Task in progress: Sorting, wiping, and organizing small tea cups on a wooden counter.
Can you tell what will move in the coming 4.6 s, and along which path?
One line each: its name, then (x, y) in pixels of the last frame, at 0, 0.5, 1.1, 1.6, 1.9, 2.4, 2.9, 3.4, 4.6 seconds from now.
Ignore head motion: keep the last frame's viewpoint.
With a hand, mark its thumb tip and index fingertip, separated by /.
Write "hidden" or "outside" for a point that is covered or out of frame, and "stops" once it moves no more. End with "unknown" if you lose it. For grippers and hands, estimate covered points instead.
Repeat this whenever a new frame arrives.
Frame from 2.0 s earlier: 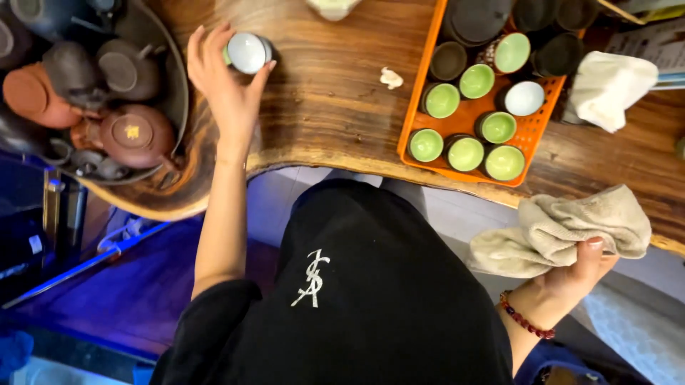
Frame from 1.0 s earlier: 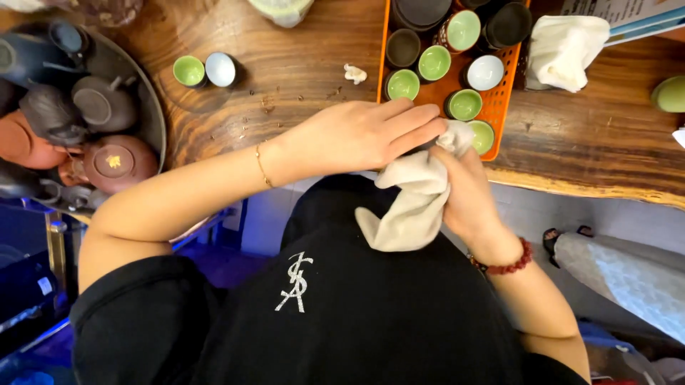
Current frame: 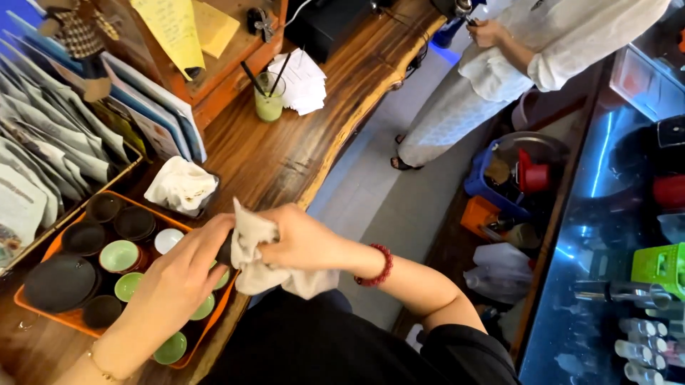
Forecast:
beige wiping cloth: (268, 257) (353, 204) (253, 232) (330, 212) (337, 324) (322, 213) (284, 221) (314, 247) (325, 210)
dark tea cup with white inside: (227, 248) (198, 219) (208, 218) (202, 240) (235, 250) (259, 245) (239, 250) (264, 247) (217, 226)
left hand: (224, 271)/(230, 218) (228, 246)/(202, 187) (207, 233)/(223, 202) (160, 233)/(213, 204) (203, 248)/(250, 224) (268, 254)/(269, 226) (267, 254)/(253, 230) (293, 262)/(282, 236) (254, 228)/(247, 225)
right hand: (255, 257)/(243, 242) (366, 178)/(348, 174) (243, 221)/(233, 211) (333, 220)/(322, 197) (378, 289)/(347, 247) (329, 205)/(326, 198) (294, 221)/(311, 180) (336, 243)/(352, 231) (390, 206)/(398, 194)

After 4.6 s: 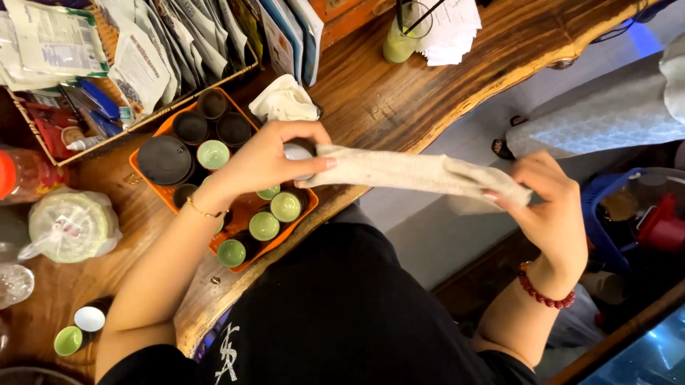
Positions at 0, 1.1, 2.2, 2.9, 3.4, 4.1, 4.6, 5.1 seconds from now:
beige wiping cloth: (412, 173) (423, 143) (407, 167) (336, 122) (418, 131) (371, 132) stops
dark tea cup with white inside: (299, 157) (345, 182) (355, 133) (316, 145) (243, 149) (287, 133) (283, 138) (283, 138)
left hand: (333, 170)/(327, 165) (362, 166)/(373, 152) (379, 136)/(391, 121) (285, 159)/(299, 119) (208, 154)/(206, 133) (270, 128)/(263, 120) (254, 126)/(240, 128) (125, 310)/(100, 327)
right hand: (489, 191)/(503, 180) (497, 118)/(457, 87) (423, 151)/(431, 140) (322, 158)/(308, 144) (459, 105)/(437, 83) (390, 116)/(384, 110) (384, 115)/(378, 108) (366, 112)/(387, 99)

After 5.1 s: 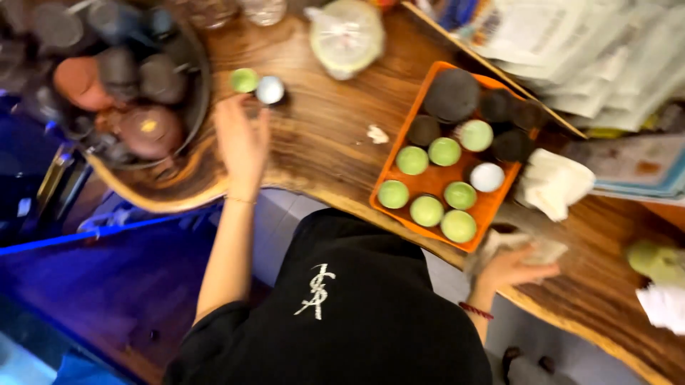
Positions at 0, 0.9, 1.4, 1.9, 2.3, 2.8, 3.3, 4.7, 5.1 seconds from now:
beige wiping cloth: (512, 249) (532, 301) (405, 242) (424, 203) (495, 273) outside outside outside outside
dark tea cup with white inside: (270, 90) (265, 97) (317, 173) (367, 173) (518, 236) (614, 292) outside outside outside
left hand: (267, 111)/(246, 97) (282, 111)/(255, 80) (312, 216)/(328, 139) (361, 166)/(382, 158) (513, 249)/(542, 229) (663, 267)/(647, 284) outside outside outside
right hand: (534, 244)/(557, 260) (571, 324)/(615, 350) (395, 243)/(429, 258) (367, 194)/(361, 176) (512, 244)/(528, 238) (660, 326)/(665, 312) outside/(669, 322) outside outside

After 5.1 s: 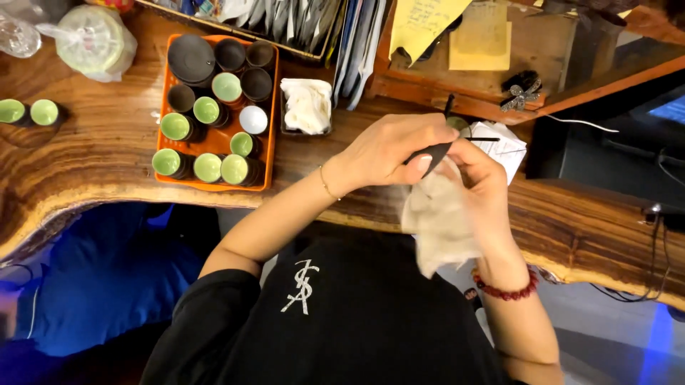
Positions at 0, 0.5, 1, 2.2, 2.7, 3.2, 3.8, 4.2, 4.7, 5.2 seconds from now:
beige wiping cloth: (439, 219) (501, 167) (477, 221) (406, 212) (372, 218) (369, 215) (334, 238) (305, 218) (288, 224) (152, 190)
dark tea cup with white inside: (430, 157) (426, 158) (421, 142) (409, 149) (250, 194) (244, 151) (258, 149) stops
dark tea cup with green inside: (44, 112) (44, 112) (44, 112) (44, 112) (44, 112) (44, 112) (44, 112) (62, 153) (77, 133) (187, 170)
left hand: (431, 150)/(450, 131) (413, 102)/(444, 128) (397, 105)/(437, 115) (382, 117)/(413, 128) (240, 207)/(205, 172) (248, 164)/(222, 124) (170, 141)/(149, 113) (43, 157)/(7, 141) (37, 140)/(31, 137) (117, 195)/(98, 157)
right hand: (436, 164)/(440, 149) (440, 164)/(453, 158) (462, 178)/(469, 181) (402, 178)/(403, 161) (358, 198)/(358, 187) (348, 197)/(344, 191) (329, 210)/(327, 202) (299, 192)/(301, 178) (281, 190)/(282, 180) (157, 176)/(155, 163)

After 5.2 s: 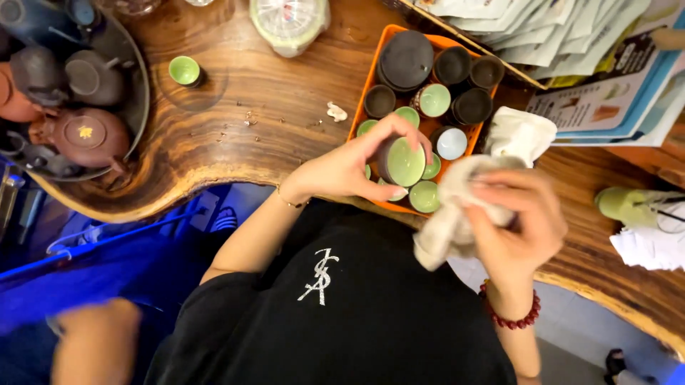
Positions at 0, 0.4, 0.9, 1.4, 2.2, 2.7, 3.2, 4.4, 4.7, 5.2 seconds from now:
beige wiping cloth: (460, 209) (451, 208) (425, 262) (512, 252) (504, 262) (503, 262) (497, 262) (469, 243) (456, 224) (412, 218)
dark tea cup with green inside: (402, 160) (442, 166) (425, 212) (399, 137) hidden hidden hidden (396, 159) stops
dark tea cup with green inside: (184, 71) (184, 71) (184, 71) (184, 71) (184, 71) (184, 71) (184, 71) (239, 106) (335, 121) (426, 162)
left hand: (402, 194)/(407, 151) (427, 198)/(474, 135) (415, 242)/(490, 193) (398, 171)/(428, 116) (410, 169)/(417, 167) (401, 163)/(402, 161) (409, 158)/(420, 152) (259, 113)/(235, 82) (348, 145)/(335, 98) (433, 174)/(436, 140)
right hand: (467, 194)/(485, 184) (452, 166)/(456, 155) (436, 224)/(436, 213) (529, 226)/(534, 221) (525, 240)/(532, 236) (521, 237)/(530, 235) (519, 239)/(526, 236) (490, 217)/(497, 213) (475, 201)/(490, 194) (430, 176)/(435, 168)

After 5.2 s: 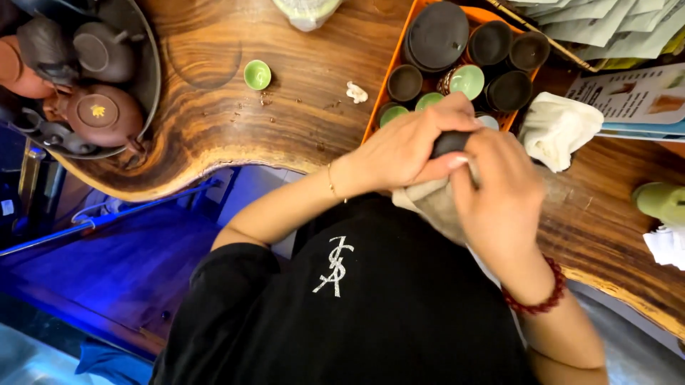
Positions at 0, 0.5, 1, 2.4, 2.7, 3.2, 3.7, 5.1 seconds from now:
beige wiping cloth: (433, 205) (458, 207) (570, 131) (631, 211) (556, 202) (572, 201) (496, 223) (529, 320)
dark tea cup with green inside: (452, 144) (490, 143) hidden (537, 149) (543, 138) (520, 163) (502, 158) (591, 285)
left hand: (460, 159)/(465, 119) (495, 136)/(503, 127) (459, 89)/(450, 110) (556, 104)/(574, 132) (538, 118)/(574, 118) (528, 146)/(554, 140) (509, 181)/(542, 149) (580, 311)/(624, 302)
right hand: (456, 160)/(463, 151) (486, 162)/(492, 152) (486, 147)/(487, 138) outside (603, 185)/(619, 186) (525, 195)/(541, 180) (501, 199)/(531, 173) (543, 300)/(567, 284)

